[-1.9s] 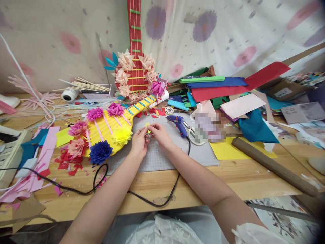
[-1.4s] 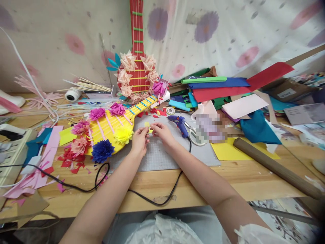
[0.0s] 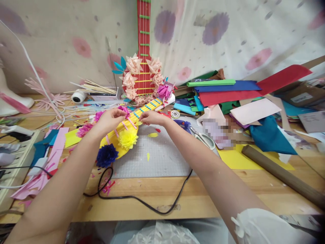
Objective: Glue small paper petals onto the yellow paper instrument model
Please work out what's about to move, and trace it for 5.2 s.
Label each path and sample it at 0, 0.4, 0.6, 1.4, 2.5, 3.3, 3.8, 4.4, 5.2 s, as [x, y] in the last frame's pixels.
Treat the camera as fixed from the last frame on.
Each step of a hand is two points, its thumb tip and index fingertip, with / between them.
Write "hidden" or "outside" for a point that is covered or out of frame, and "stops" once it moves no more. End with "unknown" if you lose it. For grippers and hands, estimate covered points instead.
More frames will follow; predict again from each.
small yellow paper petal: [153, 135] [153, 135] [153, 135] [153, 135] [153, 135] [153, 135] [156, 134] [165, 142] [165, 142]
left hand: [128, 119]/[127, 116] [127, 120]/[126, 118] [127, 121]/[126, 118] [122, 120]/[122, 117] [124, 117]/[124, 115] [148, 142]/[151, 133] [152, 137]/[151, 131] [150, 135]/[149, 129] [156, 137]/[153, 132]
right hand: [142, 122]/[140, 123] [141, 121]/[140, 123] [140, 122]/[139, 123] [141, 124]/[138, 120] [140, 124]/[138, 116] [153, 135]/[150, 129] [156, 136]/[154, 129] [185, 142]/[182, 138] [181, 129]/[181, 129]

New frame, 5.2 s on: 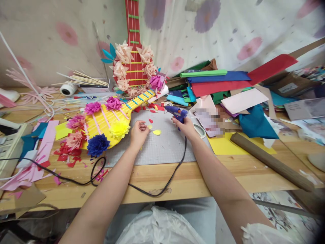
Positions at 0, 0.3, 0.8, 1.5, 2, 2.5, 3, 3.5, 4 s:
blue hot glue gun: [177, 113] [170, 123] [169, 123] [168, 123] [168, 122] [171, 120] [173, 116] stops
right hand: [172, 119]/[173, 119] [167, 128]/[170, 131] [167, 129]/[168, 129] [166, 129]/[168, 129] [165, 128]/[167, 129] [167, 125]/[169, 127] [169, 118]/[173, 120] [167, 128]/[174, 129] [147, 123]/[150, 123]

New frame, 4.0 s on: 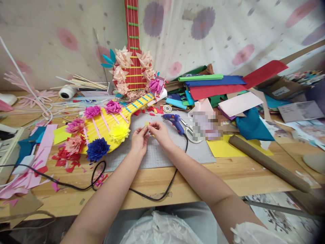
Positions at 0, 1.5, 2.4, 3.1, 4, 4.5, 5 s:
small yellow paper petal: [147, 125] [129, 123] [128, 121] [127, 120] stops
left hand: [147, 126]/[142, 129] [120, 118]/[115, 113] [125, 121]/[125, 119] [124, 119]/[118, 115] [124, 120]/[121, 113] [125, 119]/[123, 113] [124, 118]/[124, 112]
right hand: [148, 126]/[150, 127] [130, 123]/[136, 122] [128, 122]/[131, 123] [129, 123]/[131, 121] [129, 122]/[129, 122] [129, 121]/[130, 121] [130, 121]/[132, 120]

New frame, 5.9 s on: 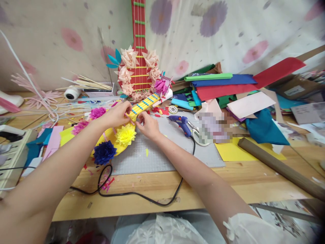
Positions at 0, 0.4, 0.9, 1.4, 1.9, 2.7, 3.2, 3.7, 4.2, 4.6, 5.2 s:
blue hot glue gun: [181, 122] [181, 122] [181, 122] [181, 122] [181, 122] [181, 122] [181, 122] [181, 120] [175, 126] stops
small yellow paper petal: hidden hidden hidden hidden hidden [161, 130] [155, 128] stops
left hand: [128, 119]/[130, 113] [128, 118]/[130, 112] [134, 105]/[135, 96] [159, 134]/[163, 128] [159, 135]/[160, 130] [160, 134]/[162, 127] [154, 128]/[150, 126] stops
right hand: [136, 122]/[138, 119] [134, 119]/[137, 116] [159, 119]/[157, 120] [164, 137]/[162, 133] [163, 136]/[162, 131] [165, 133]/[163, 129] [184, 128]/[188, 128] [176, 123]/[176, 127] [171, 131]/[174, 134] stops

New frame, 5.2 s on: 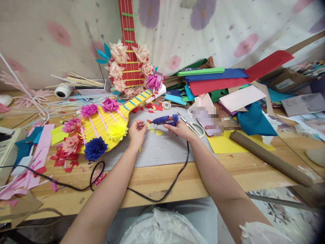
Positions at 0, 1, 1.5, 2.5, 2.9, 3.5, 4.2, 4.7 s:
small yellow paper petal: [148, 125] [148, 122] [149, 118] [135, 120] [130, 118] [129, 117] hidden hidden
left hand: [147, 125]/[144, 123] [149, 121]/[143, 120] [150, 118]/[144, 120] [108, 100]/[99, 95] [104, 104]/[95, 96] [108, 107]/[101, 99] stops
right hand: [163, 125]/[168, 130] [168, 121]/[174, 119] [154, 125]/[157, 122] [137, 119]/[138, 116] [132, 118]/[132, 113] [132, 117]/[132, 113] [131, 119]/[130, 112] [127, 119]/[128, 112]

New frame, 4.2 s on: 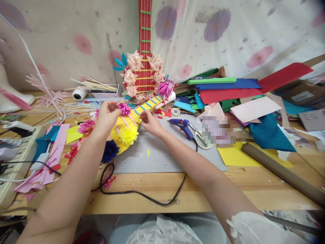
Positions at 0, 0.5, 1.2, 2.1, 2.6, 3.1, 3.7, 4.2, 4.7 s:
blue hot glue gun: [182, 125] [182, 125] [182, 125] [182, 125] [182, 125] [182, 126] [177, 129] stops
left hand: [123, 111]/[118, 104] [122, 110]/[117, 103] [125, 111]/[120, 103] [158, 137]/[161, 128] [156, 134]/[157, 130] [157, 131]/[155, 132] stops
right hand: [141, 123]/[141, 117] [138, 123]/[139, 116] [137, 123]/[138, 115] [166, 137]/[163, 131] [171, 133]/[166, 131] [186, 131]/[190, 131] [174, 134]/[177, 135] [173, 135]/[174, 134] [173, 135]/[173, 132]

